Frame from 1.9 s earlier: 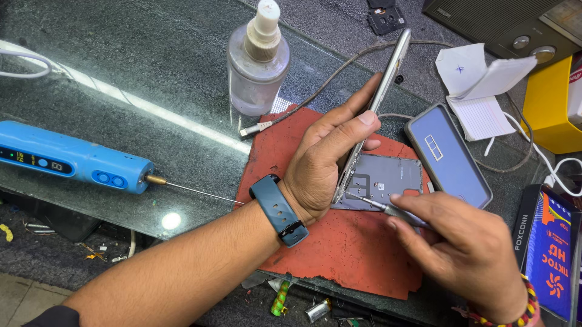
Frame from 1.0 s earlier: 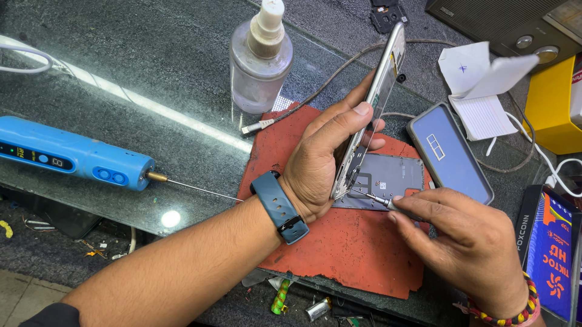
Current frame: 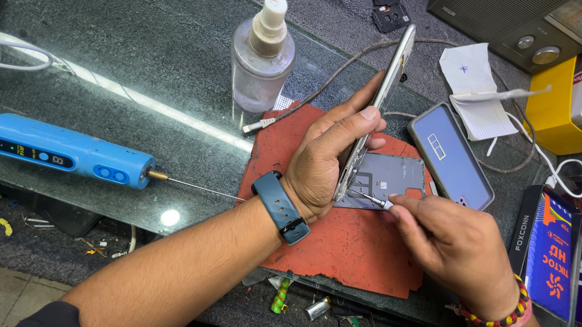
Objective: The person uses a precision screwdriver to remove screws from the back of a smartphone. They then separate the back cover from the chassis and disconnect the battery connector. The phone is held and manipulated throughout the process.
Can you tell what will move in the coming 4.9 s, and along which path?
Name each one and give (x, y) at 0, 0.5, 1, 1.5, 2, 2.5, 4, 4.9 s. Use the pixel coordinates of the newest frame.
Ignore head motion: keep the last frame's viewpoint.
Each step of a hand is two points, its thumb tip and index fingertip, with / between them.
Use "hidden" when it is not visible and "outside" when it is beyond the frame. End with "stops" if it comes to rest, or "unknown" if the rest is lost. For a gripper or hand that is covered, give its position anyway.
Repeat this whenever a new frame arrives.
silver smartphone with back removed: (376, 114) (373, 112) (372, 110) (372, 110) (370, 110) (368, 109) (381, 117) (346, 125)
precision screwdriver with pink cap: (406, 214) (405, 212) (408, 212) (408, 213) (408, 213) (431, 202) (441, 211) (433, 218)
left hand: (371, 111)/(387, 74) (368, 111)/(383, 73) (367, 109)/(382, 71) (367, 107)/(382, 70) (366, 106)/(381, 69) (365, 109)/(377, 69) (389, 124)/(387, 82) (326, 76)/(380, 82)
right hand: (394, 216)/(394, 200) (392, 222)/(386, 202) (393, 214)/(393, 190) (392, 220)/(392, 189) (389, 230)/(398, 191) (409, 198)/(414, 171) (398, 201)/(430, 170) (418, 218)/(419, 196)

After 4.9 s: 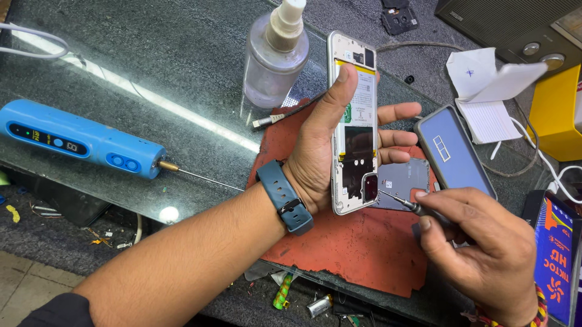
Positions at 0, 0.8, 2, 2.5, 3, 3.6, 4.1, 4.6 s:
silver smartphone with back removed: (354, 123) (363, 128) (371, 138) (366, 134) (368, 136) (367, 134) (357, 127) (353, 127)
precision screwdriver with pink cap: (436, 216) (439, 212) (417, 209) (420, 209) (419, 210) (449, 201) (433, 212) (464, 247)
left hand: (338, 72)/(387, 83) (341, 75)/(405, 86) (382, 113)/(415, 107) (378, 98)/(410, 109) (377, 102)/(413, 115) (371, 97)/(412, 110) (337, 67)/(396, 88) (324, 69)/(391, 85)
right hand: (422, 217)/(423, 195) (430, 213)/(434, 200) (404, 217)/(406, 201) (408, 206)/(410, 180) (399, 227)/(418, 178) (424, 196)/(437, 181) (416, 208)/(420, 182) (489, 247)/(464, 229)

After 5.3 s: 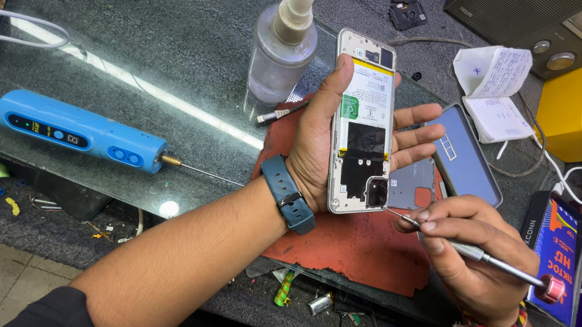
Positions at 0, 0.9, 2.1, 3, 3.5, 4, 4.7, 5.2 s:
precision screwdriver with pink cap: (470, 252) (459, 255) (453, 258) (427, 274) (416, 272) (405, 263) (441, 264) (492, 235)
small black camera lens cover: (376, 192) (371, 184) (374, 190) (375, 187) (380, 184) (388, 175) (393, 180) (380, 190)
left hand: (332, 63)/(403, 75) (333, 63)/(389, 71) (339, 66)/(393, 80) (336, 66)/(394, 73) (333, 63)/(395, 66) (325, 59)/(387, 67) (368, 79)/(409, 109) (369, 87)/(416, 100)
right hand: (426, 231)/(427, 222) (412, 236)/(415, 228) (409, 240)/(414, 233) (390, 252)/(392, 246) (385, 262)/(383, 249) (384, 254)/(368, 240) (414, 227)/(414, 221) outside/(502, 232)

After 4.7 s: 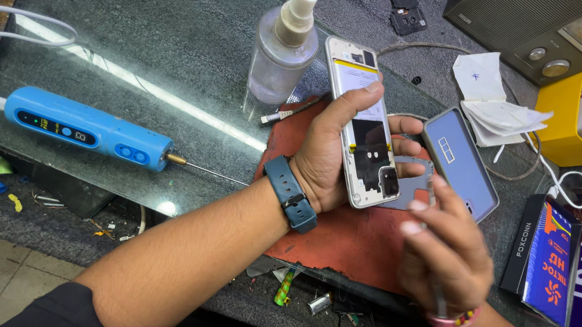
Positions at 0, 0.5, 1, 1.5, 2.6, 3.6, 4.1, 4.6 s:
precision screwdriver with pink cap: (436, 263) (484, 237) (478, 205) (460, 241) (430, 261) (432, 260) (442, 245) (441, 251)
small black camera lens cover: (389, 182) (376, 192) (373, 194) (375, 189) (375, 189) (380, 190) stops
left hand: (366, 84)/(405, 114) (367, 92)/(411, 106) (368, 90)/(406, 118) (369, 84)/(408, 126) (356, 80)/(395, 104) (357, 77)/(402, 104) stops
right hand: (410, 228)/(410, 221) (576, 247)/(494, 234) (520, 215)/(494, 214) (496, 257)/(475, 230) (428, 287)/(429, 259) (406, 265)/(431, 259) (401, 235)/(422, 249) (398, 235)/(417, 248)

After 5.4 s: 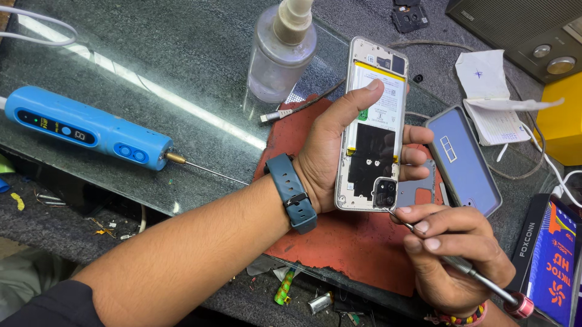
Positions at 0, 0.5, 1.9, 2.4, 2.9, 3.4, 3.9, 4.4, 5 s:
silver smartphone with back removed: (372, 125) (371, 126) (366, 133) (373, 134) (406, 139) (426, 142) (386, 122) (393, 127) (398, 131)
precision screwdriver with pink cap: (456, 261) (469, 263) hidden (531, 172) (441, 208) (419, 212) (518, 231) (479, 258) (462, 253)
phone in red and black ring case: hidden hidden outside (503, 123) stops
small black camera lens cover: (386, 193) (379, 196) (366, 188) (361, 191) (363, 197) (362, 196) (361, 195) (358, 203) (354, 207)
left hand: (370, 80)/(424, 129) (374, 86)/(422, 138) (370, 93)/(399, 112) (379, 91)/(407, 95) (419, 116)/(440, 144) (444, 144)/(452, 157) (387, 71)/(422, 72) (396, 80)/(432, 81) (408, 94)/(434, 98)
right hand: (410, 236)/(432, 238) (438, 237)/(455, 231) outside (513, 166)/(528, 160) (396, 212)/(400, 179) (394, 209)/(390, 189) (532, 206)/(476, 210) (427, 242)/(450, 245) (414, 239)/(431, 241)

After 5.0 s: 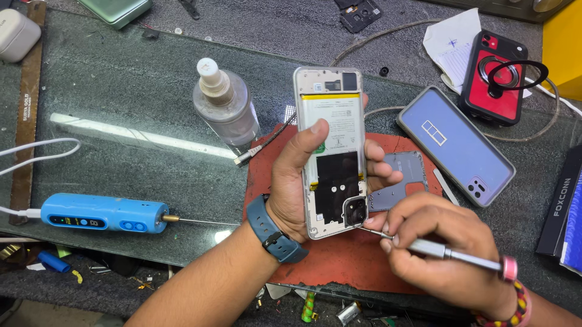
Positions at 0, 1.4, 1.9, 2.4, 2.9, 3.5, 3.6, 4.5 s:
silver smartphone with back removed: (331, 152) (326, 155) (333, 157) (329, 149) (336, 149) (349, 162) (350, 166) (369, 173)
precision screwdriver with pink cap: (436, 250) (397, 282) (409, 269) (494, 199) (476, 186) (485, 167) (486, 161) (495, 160)
small black camera lens cover: (355, 212) (358, 193) (402, 164) (451, 132) stops
left hand: (314, 124)/(365, 104) (297, 114)/(348, 98) (349, 153)/(346, 110) (331, 133)/(364, 114) (273, 112)/(369, 107) (293, 120)/(380, 118) (292, 122)/(385, 125) (359, 154)/(378, 116)
right hand: (388, 244)/(401, 245) (379, 275)/(363, 253) (387, 239)/(374, 234) (447, 181)/(475, 165) (472, 183)/(468, 163) (497, 144)/(471, 132) (485, 144)/(471, 137) (482, 155)/(499, 140)

